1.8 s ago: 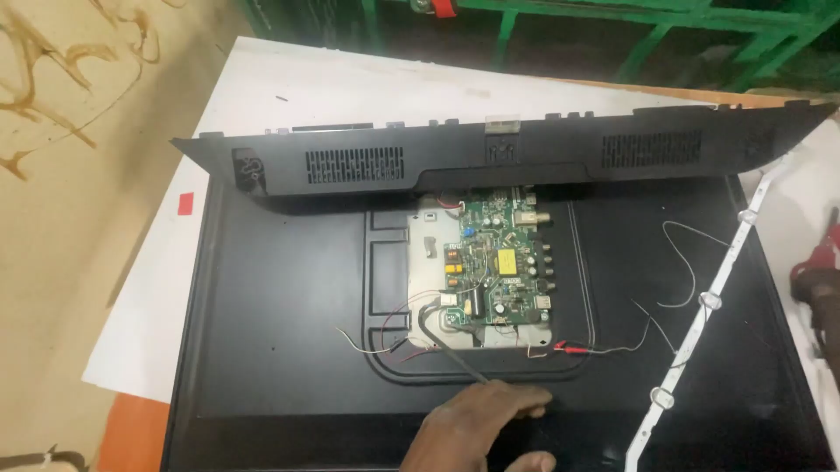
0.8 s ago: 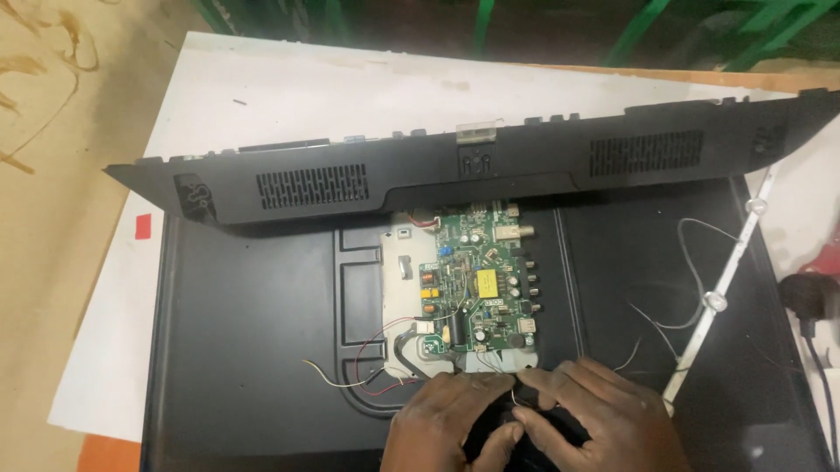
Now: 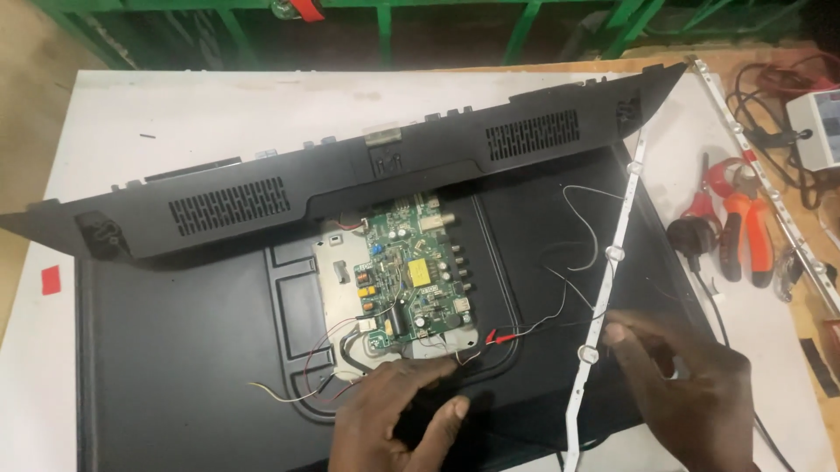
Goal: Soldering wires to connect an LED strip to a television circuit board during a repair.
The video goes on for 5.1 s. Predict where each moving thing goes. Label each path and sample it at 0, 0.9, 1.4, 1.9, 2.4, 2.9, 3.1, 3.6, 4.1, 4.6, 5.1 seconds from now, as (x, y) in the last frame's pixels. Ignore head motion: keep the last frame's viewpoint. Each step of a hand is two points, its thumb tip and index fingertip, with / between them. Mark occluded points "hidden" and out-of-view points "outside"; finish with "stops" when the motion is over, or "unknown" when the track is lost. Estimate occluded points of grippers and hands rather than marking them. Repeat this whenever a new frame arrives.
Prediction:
thin wire pair with red taped splices: (497, 338) (508, 372) (503, 375) (502, 363) (497, 350) (497, 375) (496, 367) (495, 377) (489, 369) (497, 345) (498, 333)
left hand: (464, 398)/(457, 363) (501, 399)/(510, 388) (495, 370)/(503, 374) (497, 364)/(489, 366) (491, 361)/(489, 355) (490, 402)/(487, 375) (478, 372)/(478, 371) (484, 387)/(479, 384) (403, 412)/(402, 387) (359, 407)/(348, 381) (378, 440)/(378, 410)
right hand: (617, 337)/(615, 315) (522, 379)/(507, 369) (508, 386)/(498, 370) (512, 356)/(501, 345) (499, 357)/(495, 338) (499, 377)/(505, 370) (502, 375)/(505, 367) (495, 381)/(500, 373) (495, 375)/(494, 371) (501, 358)/(500, 347) (504, 350)/(497, 339)

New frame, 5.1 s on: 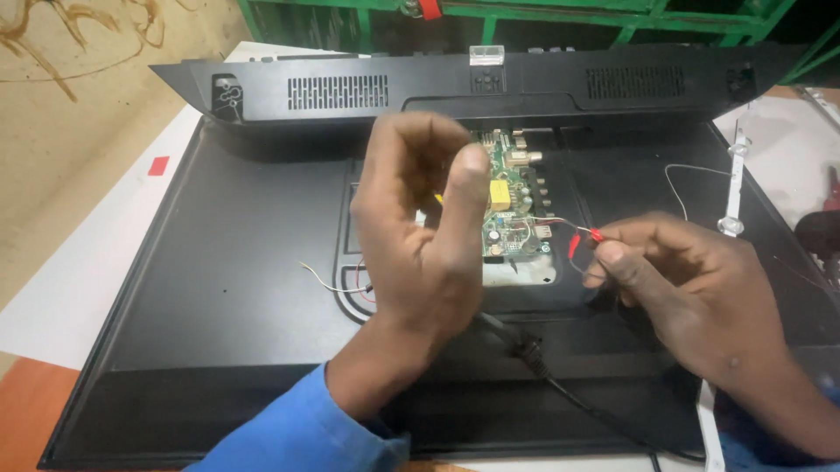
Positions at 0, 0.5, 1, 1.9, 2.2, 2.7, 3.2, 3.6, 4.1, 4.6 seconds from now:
thin wire pair with red taped splices: (593, 236) (594, 257) (585, 271) (570, 273) (568, 277) (557, 284) (560, 294) (566, 294) (559, 291) (576, 279)
left hand: (474, 159)/(471, 158) (425, 130)/(432, 149) (577, 293)/(534, 348) (552, 277)/(566, 274) (555, 276)/(565, 280) (550, 286)/(551, 300) (559, 294)/(553, 313) (564, 295)/(553, 316) (555, 293)/(544, 312) (548, 273)/(548, 279)
right hand: (601, 251)/(589, 251) (607, 273)/(592, 269) (597, 287)/(583, 283) (584, 299)/(563, 284) (578, 299)/(559, 292) (565, 303)/(552, 308) (572, 301)/(561, 331) (582, 297)/(559, 329) (563, 313)/(560, 302) (582, 298)/(572, 284)

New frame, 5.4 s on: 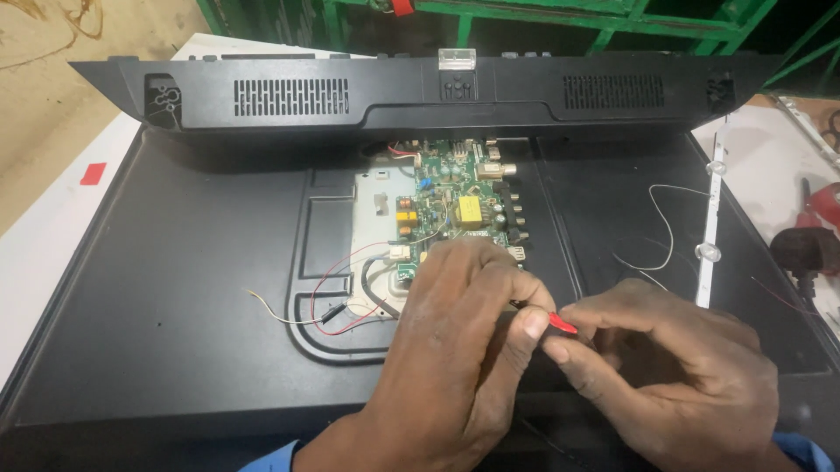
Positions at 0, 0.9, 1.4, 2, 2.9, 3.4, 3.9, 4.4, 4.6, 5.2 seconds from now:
thin wire pair with red taped splices: (560, 323) (558, 322) (548, 320) (564, 341) (557, 326) (553, 317) (563, 324) (559, 315) (557, 322) (542, 317)
left hand: (538, 313)/(546, 321) (538, 316)/(545, 327) (541, 313)/(534, 326) (553, 338)/(542, 341) (536, 309)/(534, 331) (522, 301)/(535, 326) (516, 299)/(540, 327) (543, 321)/(542, 333) (542, 325)/(541, 339) (531, 331)/(531, 329)
right hand: (549, 342)/(558, 320) (584, 325)/(552, 357) (559, 329)/(550, 326) (582, 335)/(594, 377) (574, 330)/(551, 324) (575, 329)/(553, 353) (600, 323)/(573, 378) (590, 313)/(567, 363) (587, 315)/(566, 369) (555, 331)/(555, 328)

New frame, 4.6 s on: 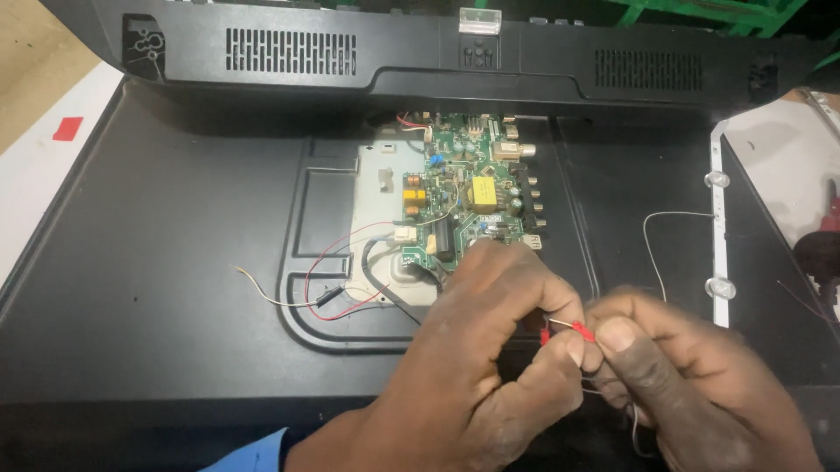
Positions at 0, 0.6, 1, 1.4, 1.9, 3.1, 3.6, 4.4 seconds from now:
thin wire pair with red taped splices: (581, 330) (567, 325) (583, 347) (597, 349) (589, 343) (589, 340) (584, 340) (583, 335)
left hand: (579, 342)/(571, 354) (560, 344)/(556, 339) (577, 357)/(569, 358) (564, 345)/(555, 338) (557, 320)/(561, 359) (543, 315)/(570, 349) (546, 335)/(568, 352) (562, 342)/(571, 349)
right hand: (609, 322)/(580, 377) (577, 340)/(575, 335) (602, 323)/(576, 367) (610, 321)/(589, 382) (616, 333)/(572, 379) (587, 374)/(602, 363) (587, 366)/(600, 354) (580, 361)/(591, 356)

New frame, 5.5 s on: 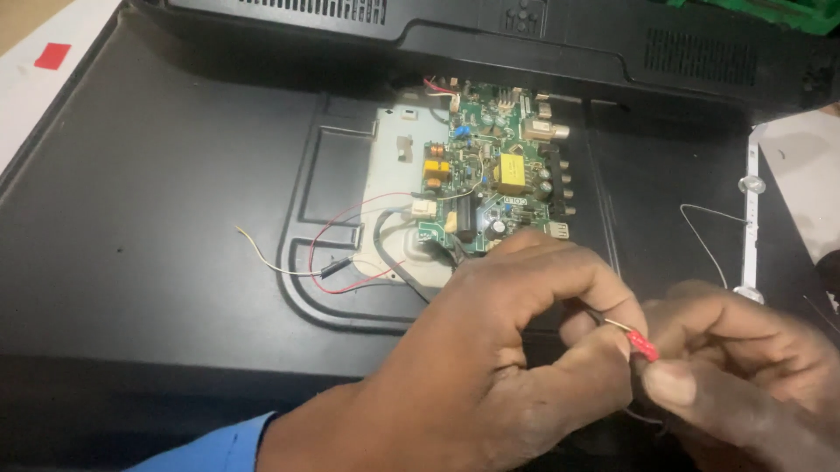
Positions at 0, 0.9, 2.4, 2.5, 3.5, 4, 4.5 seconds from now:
thin wire pair with red taped splices: (642, 345) (649, 346) (637, 359) (635, 360) (654, 355) (637, 359) (630, 365)
left hand: (618, 351)/(634, 364) (625, 328)/(612, 359) (623, 316)/(586, 363) (623, 316)/(582, 364) (626, 320)/(636, 381) (613, 313)/(603, 379) (602, 309)/(623, 387)
right hand: (650, 374)/(635, 375) (663, 374)/(649, 366) (648, 386)/(631, 367) (642, 386)/(631, 370) (678, 353)/(629, 392) (664, 364)/(634, 383) (646, 381)/(618, 380)

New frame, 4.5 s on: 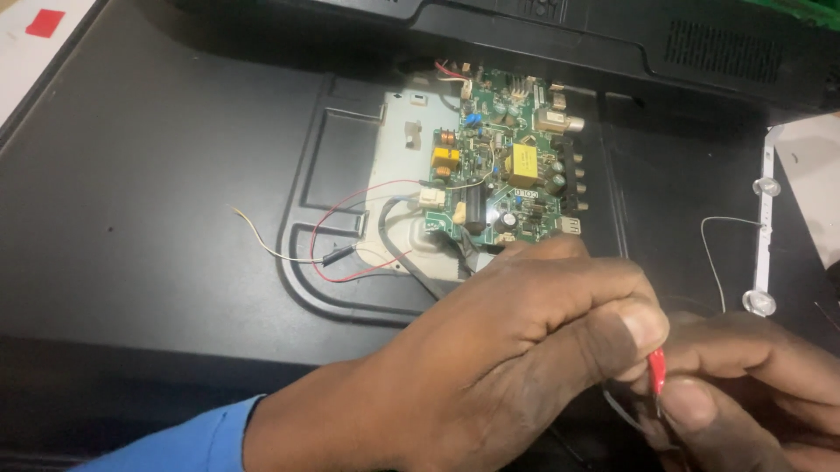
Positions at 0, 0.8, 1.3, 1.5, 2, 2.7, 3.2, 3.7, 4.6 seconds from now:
thin wire pair with red taped splices: (658, 370) (649, 378) (637, 363) (632, 332) (621, 330) (627, 349) (651, 350) (625, 329) (624, 298)
left hand: (652, 310)/(654, 394) (642, 320)/(629, 396) (629, 320)/(591, 388) (649, 354)/(589, 372) (647, 362)/(593, 364) (635, 358)/(589, 375) (644, 348)/(599, 379) (648, 358)/(590, 356) (614, 322)/(592, 338)
right hand: (667, 386)/(634, 383) (663, 408)/(631, 396) (629, 393)/(620, 376) (632, 376)/(615, 357) (627, 367)/(604, 347) (651, 354)/(627, 392) (679, 358)/(637, 384) (640, 356)/(646, 334) (649, 306)/(611, 315)

